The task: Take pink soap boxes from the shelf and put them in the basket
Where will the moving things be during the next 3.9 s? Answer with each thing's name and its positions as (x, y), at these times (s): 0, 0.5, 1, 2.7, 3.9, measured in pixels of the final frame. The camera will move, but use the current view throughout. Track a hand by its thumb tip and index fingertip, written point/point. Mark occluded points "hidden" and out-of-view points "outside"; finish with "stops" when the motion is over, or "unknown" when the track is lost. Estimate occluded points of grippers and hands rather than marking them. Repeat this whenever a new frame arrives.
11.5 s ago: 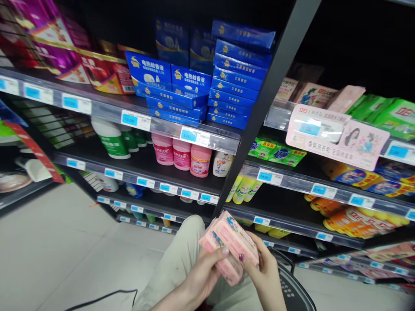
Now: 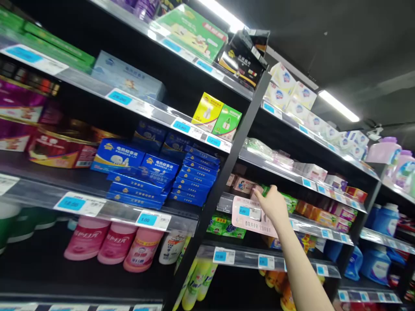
pink soap box: (257, 193) (266, 191) outside outside outside
right hand: (256, 192)/(268, 192) (272, 188)/(272, 191) outside outside outside

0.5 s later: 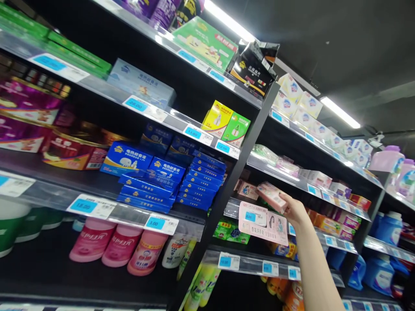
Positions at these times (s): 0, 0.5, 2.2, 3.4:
pink soap box: (272, 197) outside outside outside
right hand: (278, 194)/(278, 197) outside outside outside

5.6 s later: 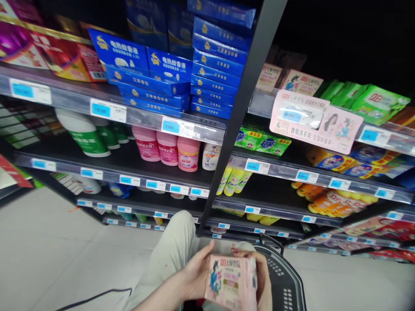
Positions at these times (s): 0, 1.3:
pink soap box: (231, 281) (237, 267)
left hand: (217, 244)/(231, 265) (222, 250)/(226, 241)
right hand: (242, 298)/(244, 260) (251, 299)/(254, 249)

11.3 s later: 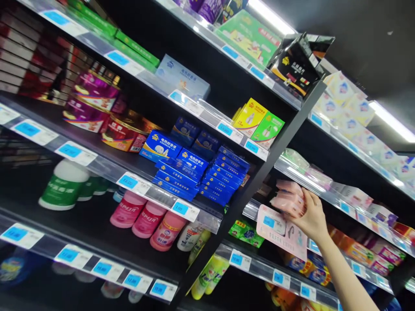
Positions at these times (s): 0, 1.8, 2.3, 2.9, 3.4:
pink soap box: (287, 205) outside outside outside outside
pink soap box: (290, 189) outside outside outside outside
right hand: (287, 210)/(302, 188) outside outside outside outside

